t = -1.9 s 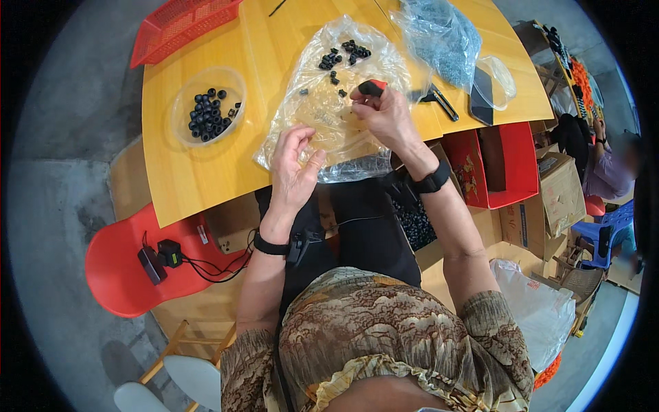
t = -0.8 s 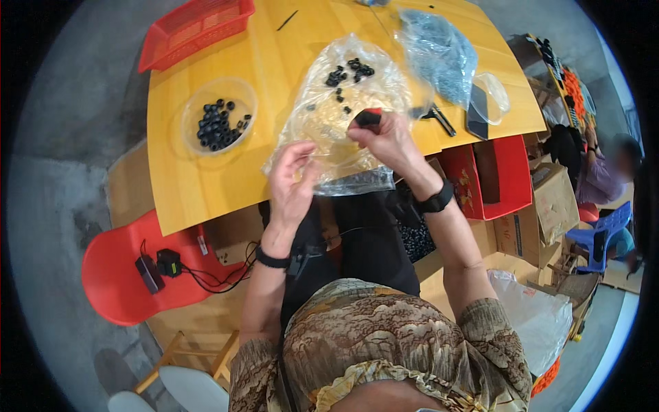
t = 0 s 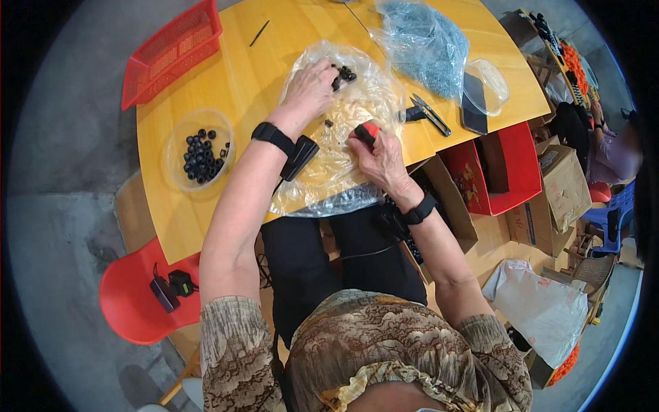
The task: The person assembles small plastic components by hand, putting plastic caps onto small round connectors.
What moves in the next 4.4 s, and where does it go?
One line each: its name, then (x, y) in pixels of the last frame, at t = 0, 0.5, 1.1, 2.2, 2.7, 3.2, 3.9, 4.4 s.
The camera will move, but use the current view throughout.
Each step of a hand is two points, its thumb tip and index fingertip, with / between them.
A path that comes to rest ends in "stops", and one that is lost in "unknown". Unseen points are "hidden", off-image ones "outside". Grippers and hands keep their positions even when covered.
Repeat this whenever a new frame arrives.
round black plastic connector: hidden hidden (302, 188) (321, 236) (328, 239) (336, 240) (323, 234) (316, 239)
tiny metal spring: hidden hidden hidden (344, 241) (338, 245) (333, 240) (326, 234) (318, 238)
left hand: (328, 86)/(332, 79) (335, 78)/(341, 76) (308, 192)/(304, 175) (321, 242)/(322, 222) (334, 246)/(327, 232) (343, 245)/(341, 236) (324, 238)/(328, 227) (317, 244)/(319, 231)
right hand: (351, 144)/(357, 140) (341, 152)/(347, 146) (371, 127)/(368, 119) (349, 244)/(348, 242) (340, 251)/(346, 242) (346, 243)/(351, 238) (357, 121)/(363, 113) (354, 119)/(351, 109)

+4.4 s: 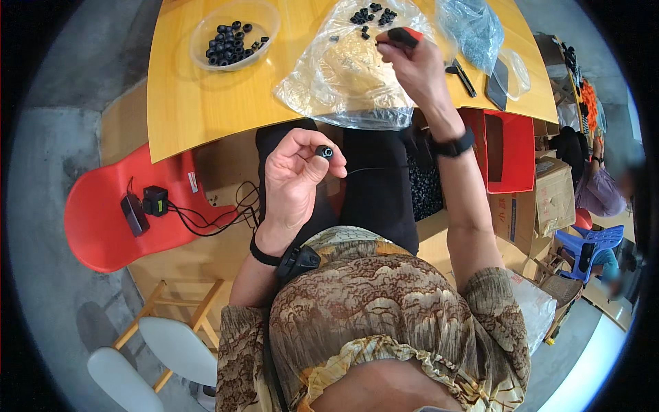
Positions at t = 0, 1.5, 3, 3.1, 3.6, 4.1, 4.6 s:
round black plastic connector: (324, 152) (346, 172) (350, 176) (350, 177) (354, 173) (354, 171) (373, 175)
small black plastic cap: (377, 44) (370, 178) (368, 175) (369, 178) (370, 172) (368, 167) hidden
tiny metal spring: (327, 152) (353, 172) hidden hidden hidden hidden hidden
left hand: (326, 157)/(329, 146) (355, 178)/(346, 161) (356, 172)/(350, 168) (353, 171)/(350, 168) (355, 169)/(350, 165) (364, 170)/(359, 161) (408, 198)/(399, 146)
right hand: (382, 52)/(380, 42) (356, 188)/(372, 174) (359, 190)/(368, 176) (359, 191)/(369, 177) (360, 181)/(371, 173) (357, 173)/(352, 170) (374, 189)/(371, 177)

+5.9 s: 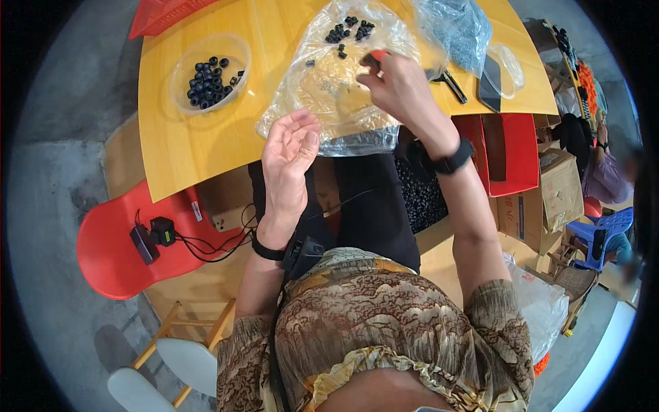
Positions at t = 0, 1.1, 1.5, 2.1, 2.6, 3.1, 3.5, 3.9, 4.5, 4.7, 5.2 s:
round black plastic connector: hidden hidden (214, 68) (247, 92) (315, 147) (314, 152) (314, 160) (326, 171) (337, 181) (336, 180) (323, 171)
tiny metal spring: hidden hidden hidden hidden hidden hidden (354, 161) (345, 180) (335, 175) (332, 174) (324, 170)
left hand: (312, 132)/(304, 114) (212, 68)/(210, 62) (209, 75)/(210, 66) (251, 94)/(253, 86) (317, 148)/(319, 138) (315, 153)/(318, 141) (308, 165)/(316, 151) (323, 176)/(320, 159) (339, 186)/(333, 172) (341, 183)/(337, 172) (320, 173)/(329, 165)
right hand: (365, 77)/(370, 65) (376, 152)/(378, 145) (365, 160)/(370, 151) (375, 100)/(379, 93) (362, 88)/(365, 81) (356, 91)/(359, 85) (358, 165)/(360, 159) (345, 189)/(354, 179) (346, 190)/(358, 181) (349, 194)/(354, 185) (383, 89)/(385, 79)

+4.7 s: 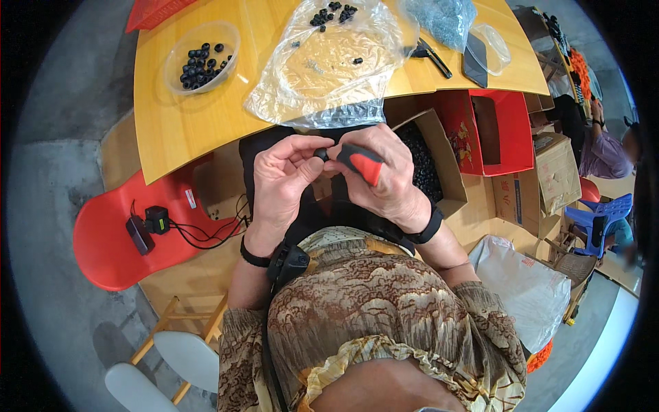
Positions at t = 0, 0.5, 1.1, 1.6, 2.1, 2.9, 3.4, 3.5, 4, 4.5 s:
round black plastic connector: (321, 154) (308, 147) (305, 154) (328, 174) (332, 176) (338, 180) (341, 183) (340, 183) (341, 178) (341, 175)
small black plastic cap: (357, 61) (357, 61) (360, 116) (350, 179) (348, 180) (350, 182) (349, 184) (349, 184) hidden hidden
tiny metal spring: (317, 148) (309, 146) (308, 153) (331, 174) (338, 175) hidden hidden hidden hidden hidden
left hand: (327, 158)/(323, 147) (305, 148)/(314, 140) (309, 156)/(310, 146) (334, 180)/(329, 163) (338, 179)/(335, 167) (337, 176)/(338, 170) stops
right hand: (336, 169)/(340, 158) (370, 66)/(371, 56) (359, 123)/(358, 107) (346, 186)/(354, 175) (346, 198)/(360, 173) (354, 188)/(362, 176) (346, 191)/(361, 179) (347, 190)/(362, 178) (346, 186)/(360, 177) (345, 185)/(359, 174)

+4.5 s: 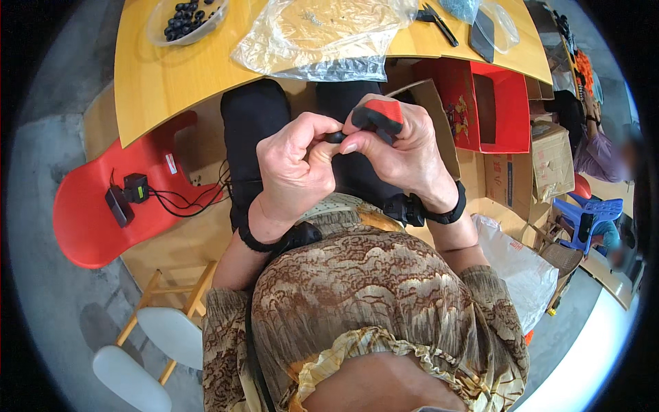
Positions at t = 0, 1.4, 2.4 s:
round black plastic connector: (335, 137) hidden (358, 124)
left hand: (328, 135)/(334, 132) (397, 159)/(399, 100) (362, 120)/(360, 111)
right hand: (339, 149)/(356, 137) (347, 150)/(337, 140) (372, 126)/(369, 107)

